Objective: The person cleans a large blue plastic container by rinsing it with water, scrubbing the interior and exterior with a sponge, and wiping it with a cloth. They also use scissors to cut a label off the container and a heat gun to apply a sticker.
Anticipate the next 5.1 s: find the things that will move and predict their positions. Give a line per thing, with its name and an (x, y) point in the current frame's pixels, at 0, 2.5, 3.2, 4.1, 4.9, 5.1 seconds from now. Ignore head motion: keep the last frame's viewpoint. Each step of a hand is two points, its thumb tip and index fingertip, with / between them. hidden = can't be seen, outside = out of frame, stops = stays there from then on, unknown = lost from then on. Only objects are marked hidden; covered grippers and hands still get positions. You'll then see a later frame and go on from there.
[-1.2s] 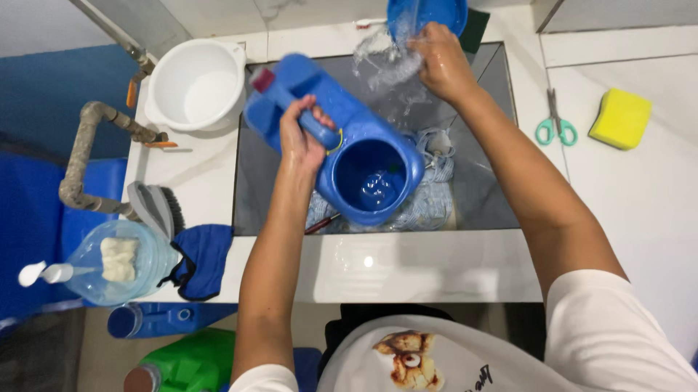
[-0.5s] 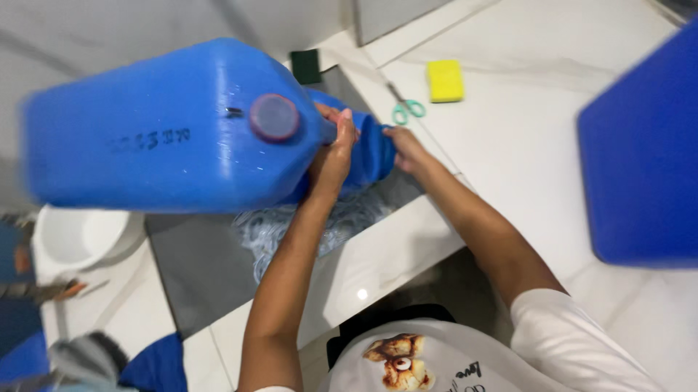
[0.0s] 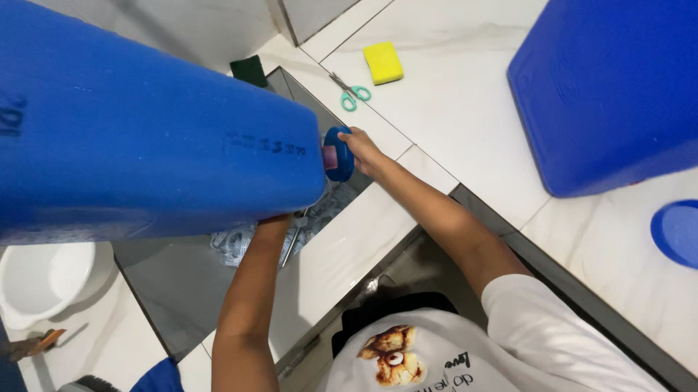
light blue water container: (153, 142) outside outside stops
teal-blue round lid: (339, 154) outside stops
blue cloth with black trim: (159, 379) hidden hidden outside (348, 266) (337, 224)
right hand: (340, 134)/(336, 133) outside outside (384, 264)/(369, 252) (326, 242)/(325, 232) (311, 220)/(312, 211)

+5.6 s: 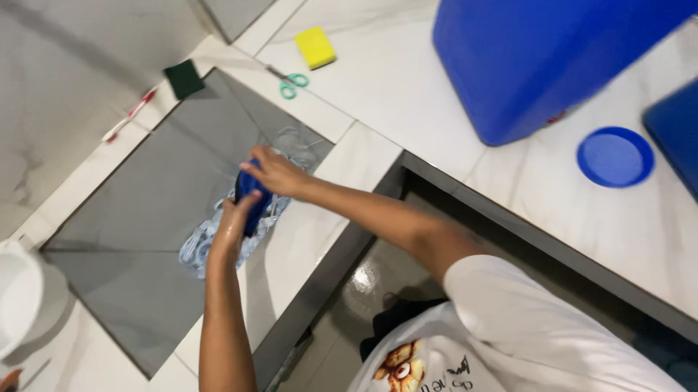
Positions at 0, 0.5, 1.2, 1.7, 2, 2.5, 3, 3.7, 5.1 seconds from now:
blue cloth with black trim: (252, 196) (544, 197) (612, 207) (602, 218) stops
clear plastic shrink seal: hidden hidden hidden hidden hidden hidden outside outside (494, 110)
left hand: (255, 195)/(246, 203) (502, 172)/(494, 168) (579, 205)/(597, 191) (452, 197)/(460, 187) (432, 193)/(436, 182) (575, 184)/(592, 174) outside outside (478, 110)/(468, 110)
right hand: (243, 167)/(254, 159) (555, 186)/(567, 177) (599, 197)/(611, 171) (520, 24)/outside (513, 28)/outside (594, 148)/(605, 107) outside outside outside

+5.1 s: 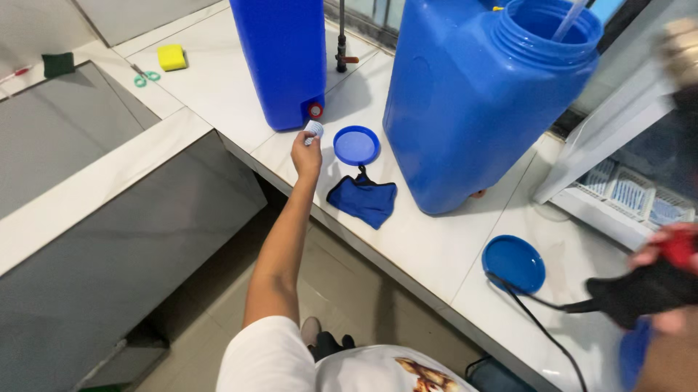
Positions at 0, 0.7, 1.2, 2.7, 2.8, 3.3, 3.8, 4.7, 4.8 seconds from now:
red and black heat gun: (665, 272) (392, 162) (388, 163) (380, 151) (381, 153) (381, 157) (383, 164) (637, 138) (678, 134)
clear plastic shrink seal: (314, 131) (316, 119) (325, 116) (331, 126) (330, 125) (331, 124) (322, 107) stops
left hand: (317, 137)/(312, 136) (326, 137)/(329, 133) (337, 137)/(339, 129) (337, 149)/(337, 136) (338, 149)/(336, 135) (338, 151)/(336, 134) (283, 174)/(280, 153) (465, 212)/(486, 205) (468, 212)/(490, 206)
right hand: (687, 268)/(674, 242) (373, 187)/(374, 183) (368, 186)/(369, 182) (361, 169)/(362, 170) (361, 170)/(363, 173) (362, 174)/(363, 176) (366, 186)/(366, 187) outside outside

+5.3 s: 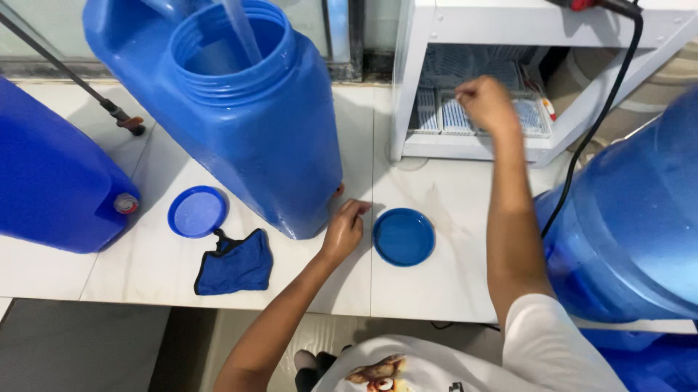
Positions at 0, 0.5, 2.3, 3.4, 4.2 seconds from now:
red and black heat gun: (578, 4) hidden hidden (525, 73) (386, 185)
clear plastic shrink seal: hidden (437, 123) (318, 191) (313, 188) (295, 181)
left hand: (357, 218)/(368, 208) (360, 200)/(365, 196) (328, 203)/(325, 189) (323, 212)/(322, 196) (283, 194)/(285, 180)
right hand: (460, 98)/(460, 93) (438, 128)/(439, 114) (424, 57)/(428, 56) (538, 48)/(522, 51) (384, 220)/(378, 220)

